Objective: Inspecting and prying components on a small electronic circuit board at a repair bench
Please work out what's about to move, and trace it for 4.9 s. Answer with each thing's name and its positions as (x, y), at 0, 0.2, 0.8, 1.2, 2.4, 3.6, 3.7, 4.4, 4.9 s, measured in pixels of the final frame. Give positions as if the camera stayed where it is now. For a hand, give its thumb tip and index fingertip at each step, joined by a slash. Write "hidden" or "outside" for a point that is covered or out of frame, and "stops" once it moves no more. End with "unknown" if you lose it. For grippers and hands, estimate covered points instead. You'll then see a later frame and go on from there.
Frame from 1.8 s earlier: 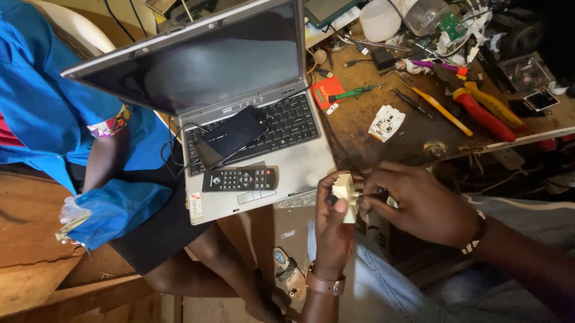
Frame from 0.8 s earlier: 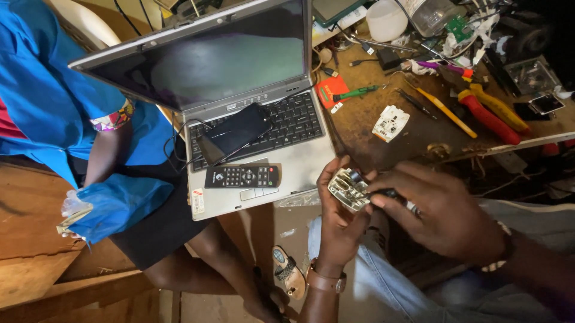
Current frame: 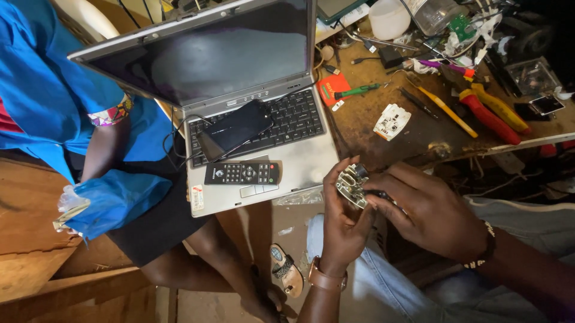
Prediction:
left hand: (371, 200)/(349, 163) (370, 201)/(351, 160) (375, 202)/(350, 163) (371, 204)/(344, 163) (384, 203)/(354, 166) (381, 205)/(357, 166) (384, 208)/(357, 164) (376, 205)/(349, 165) (379, 202)/(348, 165)
right hand: (370, 202)/(363, 189) (368, 204)/(364, 187) (366, 198)/(375, 192) (372, 201)/(358, 188) (368, 211)/(361, 183) (372, 209)/(358, 187) (380, 213)/(353, 188) (374, 215)/(358, 197) (377, 208)/(368, 201)

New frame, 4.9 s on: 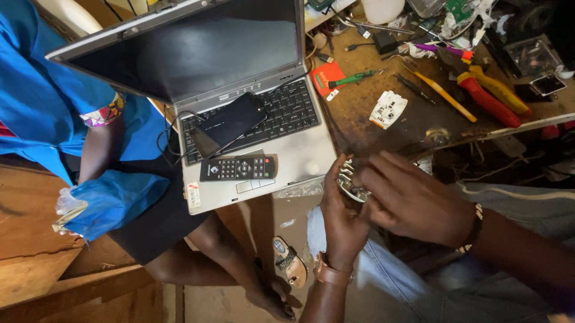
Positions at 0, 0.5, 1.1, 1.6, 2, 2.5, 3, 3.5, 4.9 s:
right hand: (372, 199)/(363, 192) (369, 207)/(361, 185) (367, 195)/(356, 158) (374, 198)/(368, 185) (372, 200)/(363, 186) (366, 198)/(352, 171) (363, 207)/(360, 171) (367, 198)/(372, 175) (375, 202)/(356, 185)

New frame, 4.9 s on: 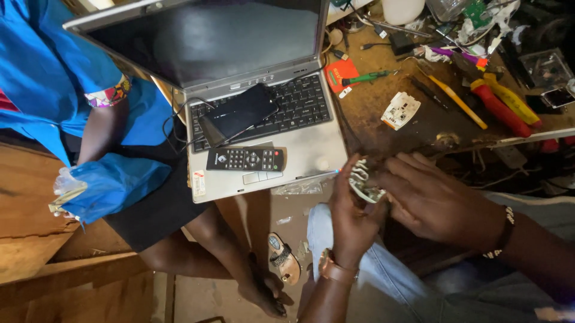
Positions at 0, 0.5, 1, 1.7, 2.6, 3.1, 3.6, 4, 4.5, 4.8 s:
left hand: (384, 195)/(355, 158) (385, 195)/(362, 156) (394, 194)/(368, 158) (388, 193)/(364, 154) (387, 195)/(364, 156) (389, 192)/(365, 156) (393, 192)/(358, 155) (392, 196)/(363, 156) (395, 194)/(370, 158) (392, 196)/(370, 157)
right hand: (387, 200)/(369, 182) (384, 192)/(359, 164) (390, 202)/(365, 171) (380, 192)/(379, 186) (387, 194)/(367, 175) (386, 206)/(379, 190) (383, 202)/(375, 188) (379, 198)/(385, 196) (383, 192)/(395, 170) (386, 200)/(387, 197)

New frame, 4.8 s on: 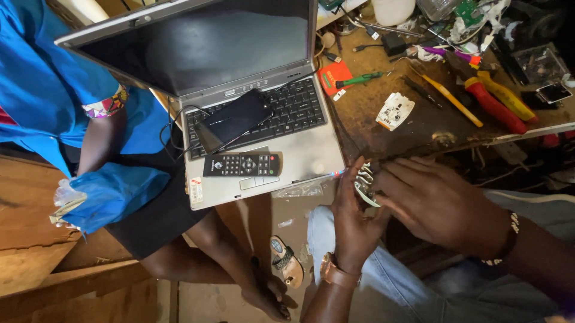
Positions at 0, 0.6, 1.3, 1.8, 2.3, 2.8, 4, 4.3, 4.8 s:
opened cream plug adapter with circuitry: (367, 184) (365, 183) (372, 186) (387, 165) (360, 171) (349, 169) (355, 170) (360, 172) (360, 172)
small black screwdriver: hidden hidden (405, 181) (422, 190) (377, 213) (390, 189) (373, 188) (373, 193) (371, 194)
left hand: (387, 198)/(364, 160) (391, 197)/(359, 160) (398, 208)/(350, 152) (395, 197)/(368, 168) (341, 179)/(349, 163) (337, 177)/(339, 156) (348, 183)/(354, 160) (355, 186)/(353, 155) (354, 185)/(354, 159)
right hand: (381, 203)/(382, 200) (388, 207)/(373, 192) (383, 189)/(376, 197) (409, 161)/(404, 179) (370, 196)/(362, 198) (388, 195)/(380, 183) (364, 200)/(360, 170) (372, 190)/(360, 175) (374, 188)/(361, 183)

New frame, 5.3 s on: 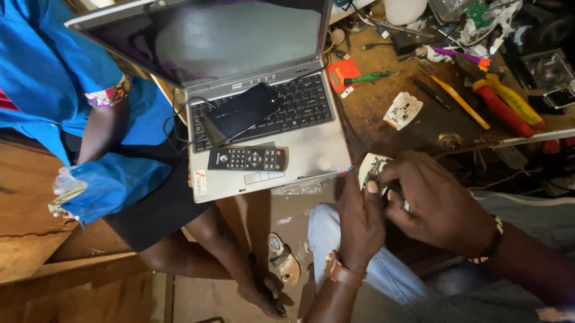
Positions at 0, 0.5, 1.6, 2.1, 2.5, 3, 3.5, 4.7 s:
left hand: (368, 185)/(365, 157) (374, 186)/(373, 159) (376, 186)/(376, 161) (373, 184)/(371, 159) (373, 185)/(374, 161) (372, 185)/(374, 169) (369, 186)/(363, 165) (367, 184)/(362, 163)
right hand: (393, 197)/(386, 183) (386, 190)/(409, 186) (386, 190)/(377, 178) (387, 184)/(386, 173) (386, 191)/(391, 180) (396, 193)/(385, 170) (386, 181)/(385, 164) (378, 191)/(382, 171)

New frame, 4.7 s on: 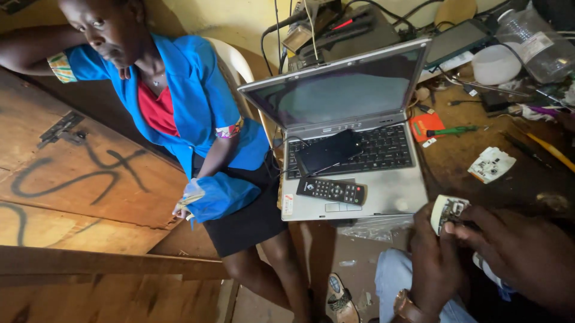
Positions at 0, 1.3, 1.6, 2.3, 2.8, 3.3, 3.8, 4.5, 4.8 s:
left hand: (444, 225)/(440, 206) (445, 226)/(441, 218) (440, 237)/(437, 221) (449, 228)/(441, 217) (457, 227)/(446, 210) (449, 228)/(447, 208) (449, 223)/(446, 206) (444, 227)/(443, 212) (448, 225)/(446, 216)
right hand: (457, 238)/(463, 219) (461, 231)/(475, 232) (462, 244)/(451, 231) (458, 234)/(460, 221) (461, 228)/(461, 218) (459, 233)/(453, 218) (471, 236)/(463, 232) (450, 230)/(474, 239) (456, 236)/(463, 236)

